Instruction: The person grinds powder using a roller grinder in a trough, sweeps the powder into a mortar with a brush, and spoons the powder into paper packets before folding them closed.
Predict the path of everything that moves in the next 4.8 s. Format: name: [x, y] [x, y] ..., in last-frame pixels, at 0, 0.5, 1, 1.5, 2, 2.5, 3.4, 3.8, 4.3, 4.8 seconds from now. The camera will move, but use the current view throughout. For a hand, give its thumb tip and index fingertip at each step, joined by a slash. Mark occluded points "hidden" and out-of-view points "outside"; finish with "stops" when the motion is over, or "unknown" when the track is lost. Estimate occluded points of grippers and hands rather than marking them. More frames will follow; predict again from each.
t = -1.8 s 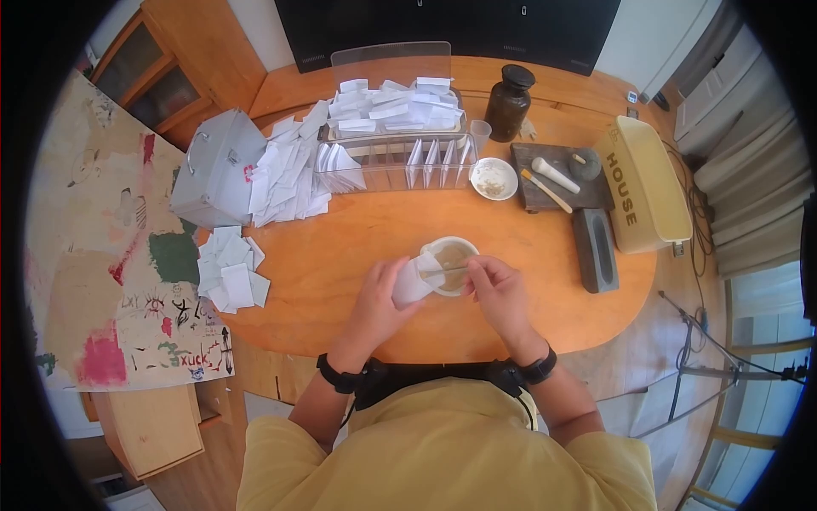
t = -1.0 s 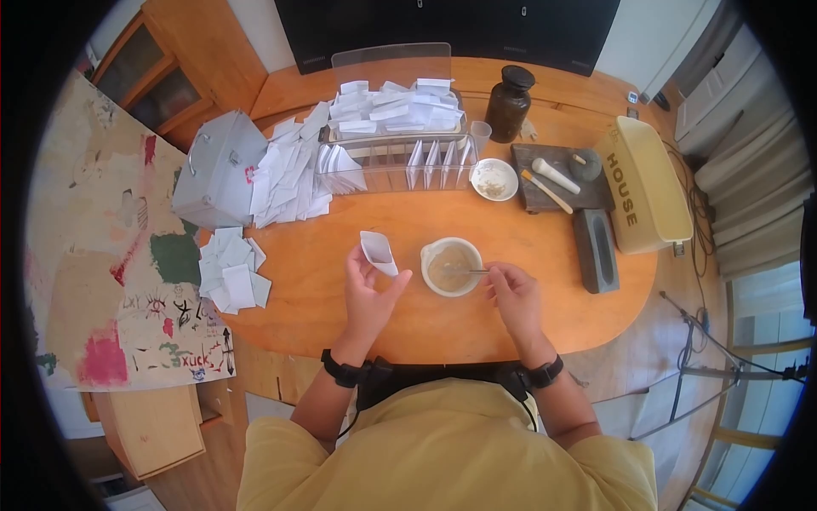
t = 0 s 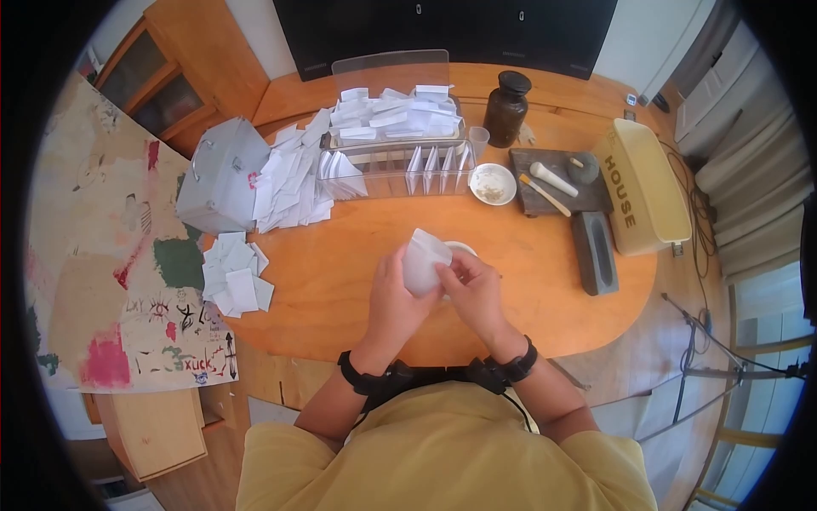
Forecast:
white paper packet: [425, 263] [427, 281] [430, 288] [382, 142] [396, 151] [396, 168] stops
white paper packet: hidden hidden hidden hidden hidden hidden hidden [288, 188] [291, 188] [389, 240]
left hand: [437, 284]/[409, 244] [406, 252]/[416, 258] [422, 283]/[423, 275] [375, 146]/[371, 143] [388, 155]/[382, 155] [393, 157]/[384, 159] [287, 182]/[276, 186] [300, 205]/[294, 210] [308, 199]/[285, 201] [393, 265]/[370, 218]
right hand: [438, 267]/[438, 256] [447, 270]/[441, 264] [454, 279]/[445, 272] [500, 281]/[496, 268] [508, 284]/[505, 275] [510, 279]/[512, 266] [493, 276]/[488, 271] [493, 277]/[488, 273] [476, 288]/[471, 280] [503, 272]/[496, 266]

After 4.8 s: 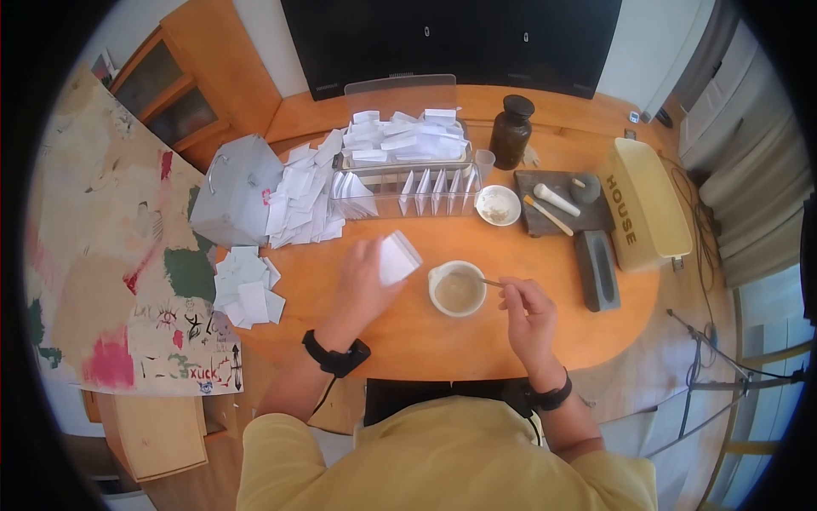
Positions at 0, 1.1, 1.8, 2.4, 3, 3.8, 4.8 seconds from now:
white paper packet: [398, 258] [439, 283] [401, 283] [412, 288] [425, 292] [412, 285] [422, 291]
left hand: [402, 282]/[380, 236] [435, 304]/[430, 262] [401, 304]/[387, 265] [411, 308]/[399, 269] [422, 313]/[415, 274] [415, 306]/[401, 267] [422, 312]/[411, 272]
right hand: [506, 289]/[500, 283] [492, 277]/[481, 278] [485, 295]/[480, 290] [497, 289]/[489, 293] [503, 274]/[495, 277] [502, 282]/[497, 278] [503, 274]/[493, 277]

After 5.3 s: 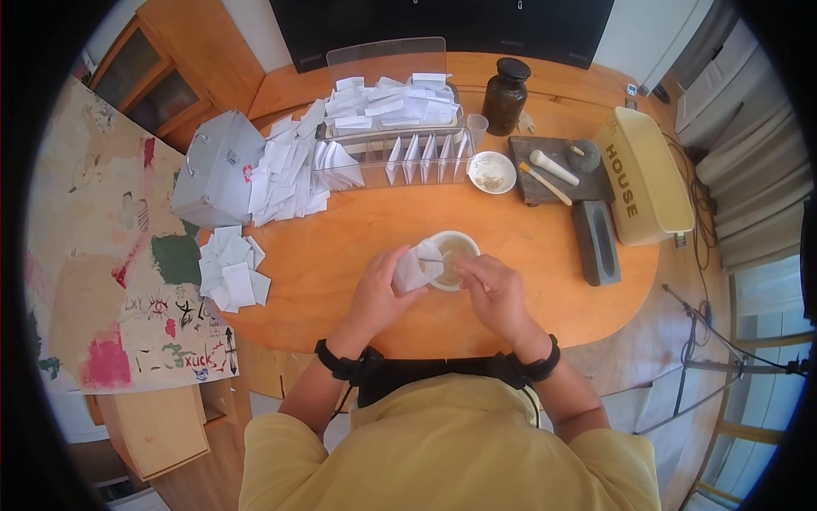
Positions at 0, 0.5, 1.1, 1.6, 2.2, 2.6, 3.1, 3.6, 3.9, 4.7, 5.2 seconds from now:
small metal spoon: [440, 261] [474, 255] [467, 261] [463, 262] [459, 264] [455, 265] [476, 261] [476, 261] [475, 260] [476, 260] [469, 260]
white paper packet: [417, 267] [392, 248] [399, 250] [421, 247] [427, 281] [381, 155] [383, 134] [392, 145] [393, 145] [391, 157] [392, 158]
left hand: [421, 289]/[407, 247] [413, 270]/[382, 238] [417, 270]/[386, 241] [435, 269]/[408, 239] [419, 265]/[415, 263] [368, 154]/[363, 154] [373, 123]/[367, 120] [387, 146]/[380, 145] [384, 144]/[377, 144] [384, 146]/[381, 149] [272, 173]/[268, 176]
right hand: [467, 272]/[458, 264] [496, 258]/[491, 254] [492, 252]/[501, 242] [435, 251]/[434, 252] [441, 266]/[440, 269] [466, 266]/[465, 262] [498, 281]/[498, 280] [500, 280]/[500, 280] [502, 275]/[504, 276] [485, 264]/[494, 254] [484, 262]/[481, 257]

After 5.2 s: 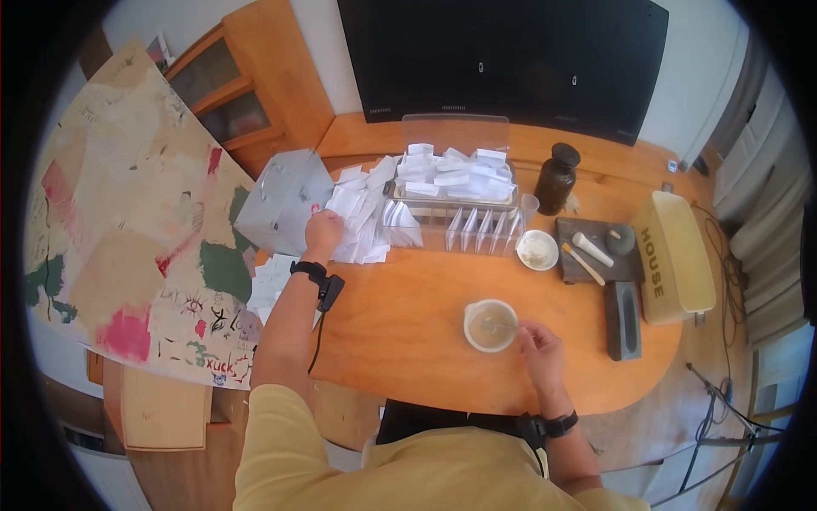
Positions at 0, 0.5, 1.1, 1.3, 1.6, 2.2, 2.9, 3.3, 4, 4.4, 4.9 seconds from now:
small metal spoon: [507, 327] [507, 327] [503, 330] [505, 321] [512, 323] [504, 332] [504, 323] [480, 327] [505, 327] [515, 322] [507, 337]
white paper packet: hidden hidden [343, 213] [353, 239] [406, 292] [441, 315] [459, 327] [458, 327] [447, 320] stops
left hand: [340, 217]/[335, 219] [356, 187]/[339, 200] [354, 232]/[327, 214] [361, 258]/[335, 230] [407, 312]/[391, 279] [444, 333]/[432, 302] [453, 346]/[451, 310] [453, 346]/[449, 311] [444, 340]/[438, 307] stops
right hand: [520, 330]/[518, 325] [519, 335]/[517, 329] [507, 335]/[505, 329] [513, 332]/[511, 326] [530, 334]/[527, 328] [522, 331]/[516, 330] [529, 320]/[522, 320] [499, 331]/[494, 326] [514, 334]/[509, 329] [529, 331]/[525, 325] [522, 333]/[514, 337]

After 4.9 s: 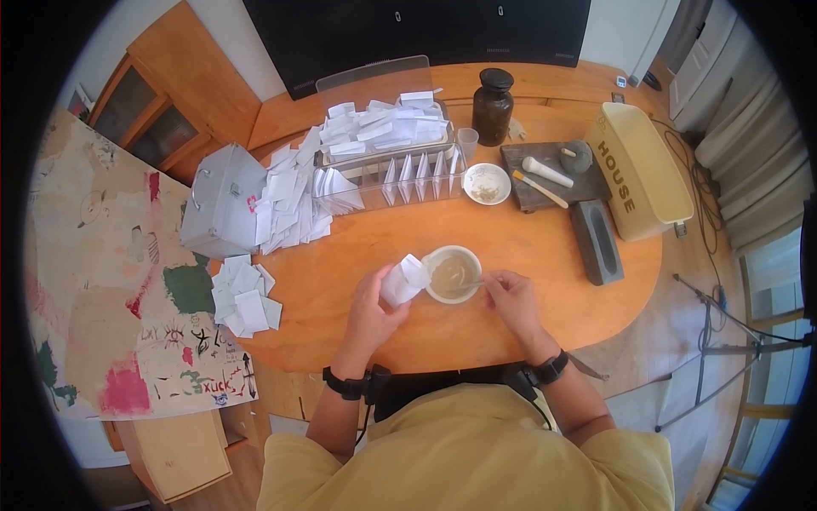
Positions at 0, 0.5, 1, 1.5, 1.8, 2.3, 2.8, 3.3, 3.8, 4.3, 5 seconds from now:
small metal spoon: [471, 284] [458, 270] [455, 268] [471, 279] [472, 280] [493, 278] [487, 278] [480, 279] [474, 279] [479, 280] [474, 274]
white paper packet: [405, 281] [414, 283] [407, 282] [406, 282] [395, 274] [419, 269] [426, 286] [432, 306] [359, 165] [365, 165] [373, 181]
left hand: [406, 302]/[392, 267] [417, 305]/[403, 271] [411, 303]/[395, 270] [410, 302]/[392, 270] [411, 296]/[381, 264] [439, 293]/[406, 262] [401, 256]/[410, 258] [418, 292]/[418, 285] [342, 161]/[340, 159] [355, 161]/[351, 160] [357, 169]/[354, 170]
right hand: [486, 276]/[479, 281] [485, 264]/[477, 267] [482, 275]/[476, 271] [487, 274]/[482, 277] [487, 275]/[483, 277] [430, 284]/[436, 271] [437, 274]/[436, 279] [438, 289]/[437, 285] [493, 290]/[489, 283] [508, 291]/[504, 287] [495, 282]/[503, 268]

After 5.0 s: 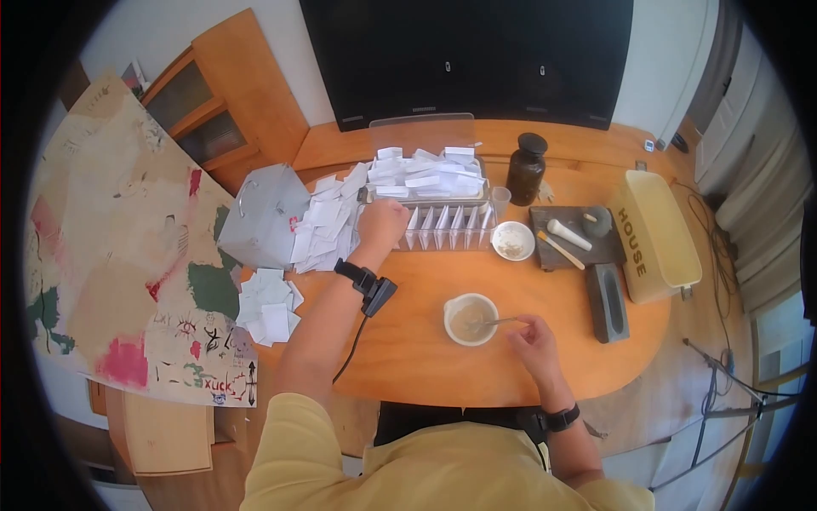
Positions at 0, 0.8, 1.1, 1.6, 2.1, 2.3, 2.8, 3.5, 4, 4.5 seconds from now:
small metal spoon: [492, 321] [490, 325] [487, 325] [484, 326] [485, 318] [476, 306] [482, 311] [478, 307] [473, 323] [488, 309]
white paper packet: hidden hidden hidden [322, 234] [337, 252] [391, 289] [452, 315] [431, 309] [415, 315] [421, 317]
left hand: [399, 211]/[396, 212] [337, 213]/[324, 214] [325, 229]/[322, 228] [336, 240]/[313, 246] [354, 267]/[326, 247] [402, 310]/[378, 272] [450, 334]/[440, 297] [434, 327]/[418, 293] [422, 332]/[403, 299] [426, 335]/[411, 300]
right hand: [509, 330]/[518, 319] [507, 325]/[503, 321] [506, 326]/[500, 322] [498, 333]/[495, 326] [496, 327]/[493, 321] [494, 318]/[489, 312] [505, 314]/[501, 310] [504, 309]/[498, 305] [491, 332]/[484, 326] [505, 315]/[500, 311]

